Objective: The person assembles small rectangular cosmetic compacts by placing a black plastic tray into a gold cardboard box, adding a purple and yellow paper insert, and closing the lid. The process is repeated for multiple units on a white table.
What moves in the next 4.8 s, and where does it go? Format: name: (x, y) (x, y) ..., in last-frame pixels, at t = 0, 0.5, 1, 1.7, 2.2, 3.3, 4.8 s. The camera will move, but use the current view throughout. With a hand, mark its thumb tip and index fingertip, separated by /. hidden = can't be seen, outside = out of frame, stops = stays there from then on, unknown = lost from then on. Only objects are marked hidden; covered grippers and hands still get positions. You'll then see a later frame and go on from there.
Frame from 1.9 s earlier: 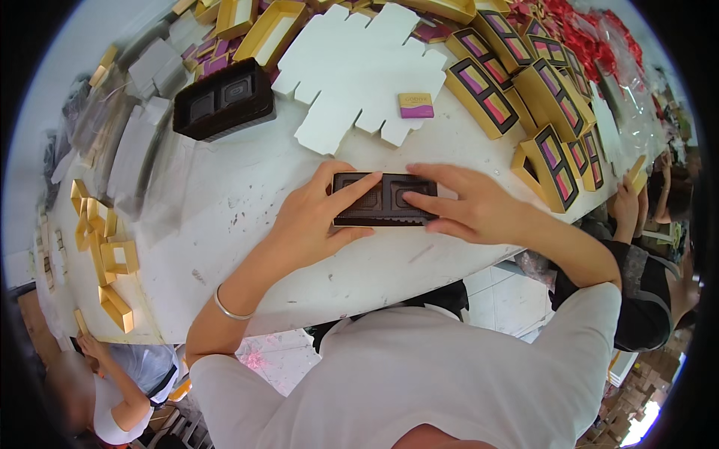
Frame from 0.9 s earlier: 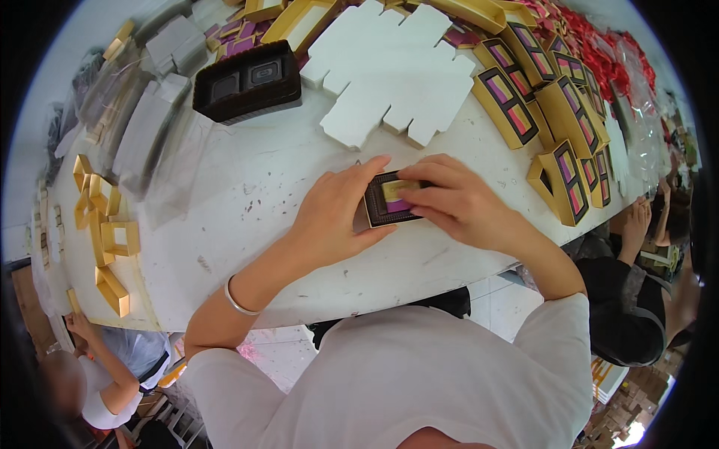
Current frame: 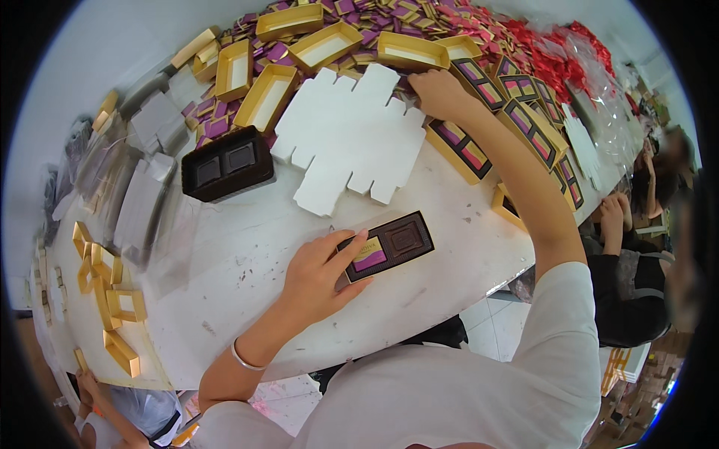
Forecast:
gold cardboard box: (385, 248) (387, 248) (388, 249) (388, 250) (387, 247) (536, 134) (536, 134)
black plastic tray: (385, 245) (387, 244) (388, 246) (388, 247) (387, 244) (545, 126) (545, 126)
gold cardboard box: (412, 52) (412, 52) (412, 52) (412, 52) (412, 52) (412, 52) (368, 258)
left hand: (363, 280)/(364, 234) (365, 279)/(363, 234) (365, 280)/(368, 239) (365, 278)/(373, 245) (364, 278)/(359, 249) (354, 292)/(351, 268) (347, 295)/(333, 242)
right hand: (417, 98)/(416, 90) (423, 91)/(427, 79) (400, 80)/(408, 66) (407, 81)/(417, 66) (413, 258)/(410, 248) (549, 150)/(558, 132) (276, 179)/(267, 166)

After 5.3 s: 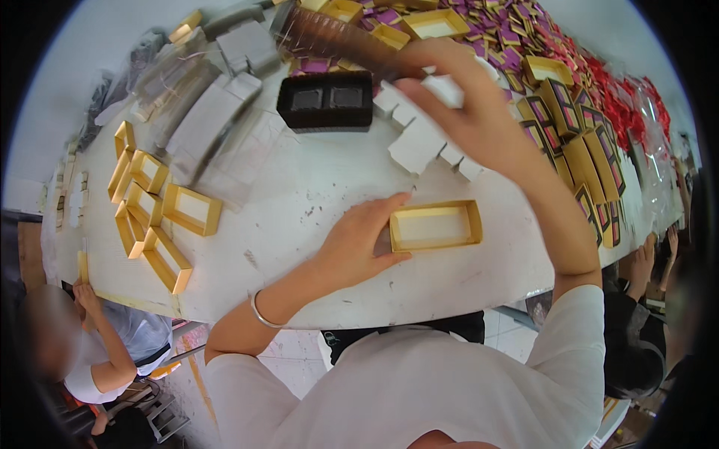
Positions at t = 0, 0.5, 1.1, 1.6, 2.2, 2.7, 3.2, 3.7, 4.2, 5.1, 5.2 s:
gold cardboard box: (435, 226) (436, 224) (433, 233) (428, 236) (424, 244) (436, 236) (436, 236) (435, 235) (434, 234) (425, 237) (423, 237)
black plastic tray: (337, 43) (452, 233) (431, 229) (430, 234) (423, 241) (436, 235) (438, 232) (437, 232) (439, 231) (430, 235) (427, 235)
purple and gold packet: hidden hidden hidden hidden hidden hidden (455, 186) (494, 203) (501, 194) stops
left hand: (404, 257)/(406, 198) (403, 256)/(414, 196) (390, 254)/(404, 201) (390, 258)/(413, 207) (387, 263)/(409, 207) (399, 269)/(413, 206) (402, 265)/(413, 201) (397, 262)/(412, 204) (418, 262)/(428, 231) (427, 264)/(446, 241) (429, 263)/(444, 245)
right hand: (398, 88)/(410, 83) (483, 195)/(472, 202) (452, 260)/(442, 222) (475, 261)/(456, 243) (466, 291)/(452, 241) (461, 52)/(462, 43) (469, 202)/(439, 180) (491, 230)/(488, 192) (470, 258)/(470, 243) (468, 258)/(468, 246) (467, 264)/(461, 244)

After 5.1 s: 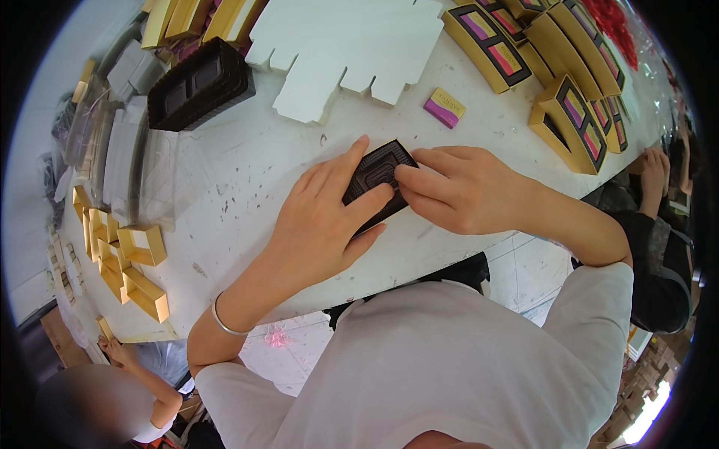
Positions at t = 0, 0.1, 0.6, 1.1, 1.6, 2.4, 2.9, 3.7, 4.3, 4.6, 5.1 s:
gold cardboard box: (362, 190) (359, 190) (352, 196) (339, 203) (333, 205) (346, 201) (362, 187) (400, 163) (410, 166) (402, 169) (404, 174)
black plastic tray: (362, 187) (359, 188) (354, 194) (341, 202) (334, 203) (345, 198) (362, 183) (400, 161) (410, 163) (402, 167) (404, 171)
purple and gold packet: (445, 108) (445, 108) (445, 108) (445, 108) (445, 108) (445, 108) (445, 108) (445, 108) (365, 181) (362, 182) (371, 179)
left hand: (371, 222)/(383, 191) (372, 221)/(381, 196) (378, 224)/(375, 198) (376, 224)/(364, 210) (373, 215)/(393, 197) (356, 229)/(371, 174) (336, 238)/(323, 171) (365, 218)/(357, 148) (369, 216)/(352, 152) stops
right hand: (422, 202)/(416, 188) (423, 208)/(407, 187) (411, 208)/(385, 143) (399, 213)/(390, 163) (399, 212)/(391, 170) (418, 217)/(417, 203) (410, 208)/(396, 197) (428, 65)/(424, 46) (384, 198)/(370, 183) (372, 195)/(377, 196) outside

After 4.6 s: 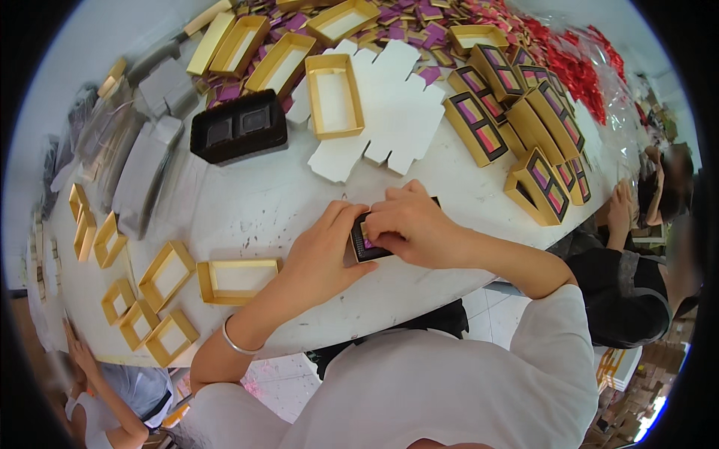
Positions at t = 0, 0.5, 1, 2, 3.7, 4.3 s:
gold cardboard box: (395, 230) (398, 233) (400, 239) (398, 223) (565, 109) (565, 109)
black plastic tray: (395, 228) (398, 231) (400, 236) (399, 220) (575, 103) (575, 103)
gold cardboard box: (239, 281) (239, 281) (239, 281) (239, 281) (257, 271) (371, 235)
left hand: (371, 267)/(364, 214) (372, 266)/(365, 213) (377, 269)/(366, 216) (374, 261)/(366, 211) (250, 306)/(244, 246) (349, 270)/(340, 217)
right hand: (377, 247)/(384, 247) (452, 21)/(449, 16) (451, 2)/(463, 2) (451, 193)/(440, 184) (587, 127)/(597, 109) (383, 67)/(382, 56)

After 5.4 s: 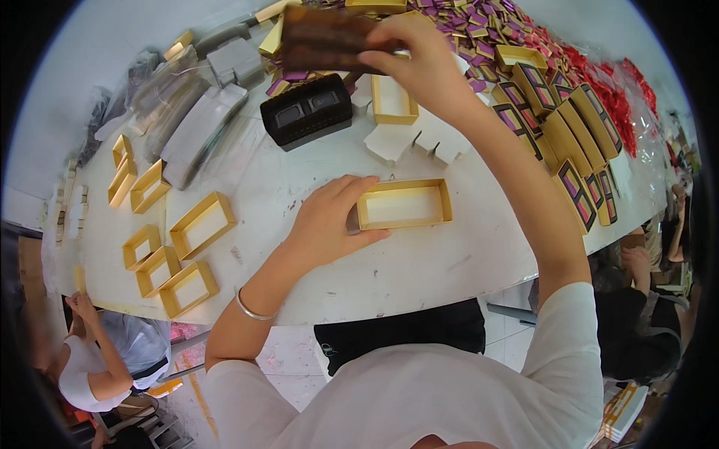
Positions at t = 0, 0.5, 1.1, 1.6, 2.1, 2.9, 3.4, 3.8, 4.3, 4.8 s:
gold cardboard box: (404, 204) (403, 206) (412, 213) (406, 224) (407, 218) (410, 218) (412, 214) (411, 215) (412, 213) (405, 217)
black plastic tray: (331, 40) (353, 50) (412, 210) (406, 221) (406, 216) (410, 215) (413, 212) (410, 212) (411, 210) (404, 214)
purple and gold packet: hidden hidden hidden hidden hidden hidden (412, 160) (391, 216) (407, 205) (391, 219)
left hand: (380, 234)/(373, 182) (383, 234)/(377, 179) (387, 243)/(389, 191) (384, 249)/(389, 191) (387, 250)/(386, 193) (390, 252)/(385, 196) (393, 245)/(385, 190) (393, 247)/(387, 190) (393, 245)/(387, 189) (393, 247)/(386, 183)
right hand: (354, 65)/(363, 54) (400, 49)/(398, 52) (454, 203)/(438, 174) (444, 262)/(430, 220) (351, 110)/(336, 92) (438, 47)/(447, 44) (431, 160)/(423, 145) (412, 235)/(398, 219) (427, 214)/(414, 205) (396, 232)/(398, 223)

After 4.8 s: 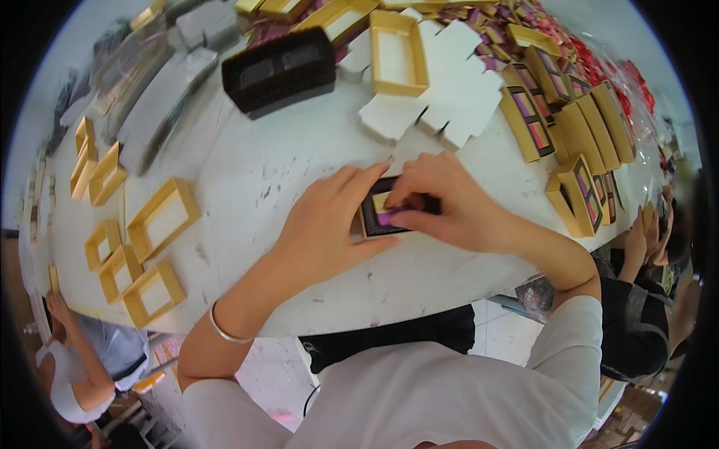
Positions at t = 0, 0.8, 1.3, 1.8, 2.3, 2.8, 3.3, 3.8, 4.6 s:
gold cardboard box: (407, 207) (409, 212) (411, 207) (410, 205) (408, 205) (397, 208) (428, 218) (601, 194) (601, 194)
black plastic tray: (407, 203) (412, 209) (412, 203) (411, 202) (409, 201) (403, 203) (436, 216) (609, 193) (609, 193)
purple and gold packet: (390, 209) (386, 212) (387, 208) (390, 204) (391, 206) (377, 205) (406, 215) (604, 180) hidden
pink and gold packet: hidden hidden (482, 78) (435, 207) (429, 199) (423, 199) (457, 218) (614, 212) hidden
gold cardboard box: (399, 53) (399, 53) (399, 53) (399, 53) (399, 53) (399, 53) (399, 53) (399, 53) (418, 192)
left hand: (391, 242)/(386, 164) (381, 251)/(376, 180) (386, 244)/(381, 175) (390, 241)/(385, 171) (391, 241)/(387, 172) (375, 239)/(376, 173) (382, 257)/(379, 169) (389, 237)/(399, 188) (376, 235)/(389, 165)
right hand: (396, 224)/(400, 215) (515, 14)/(514, 9) (494, 74)/(475, 63) (442, 230)/(440, 215) (440, 219)/(431, 200) (426, 264)/(420, 191) (458, 245)/(463, 205) (596, 215)/(617, 193) (476, 149)/(443, 131)

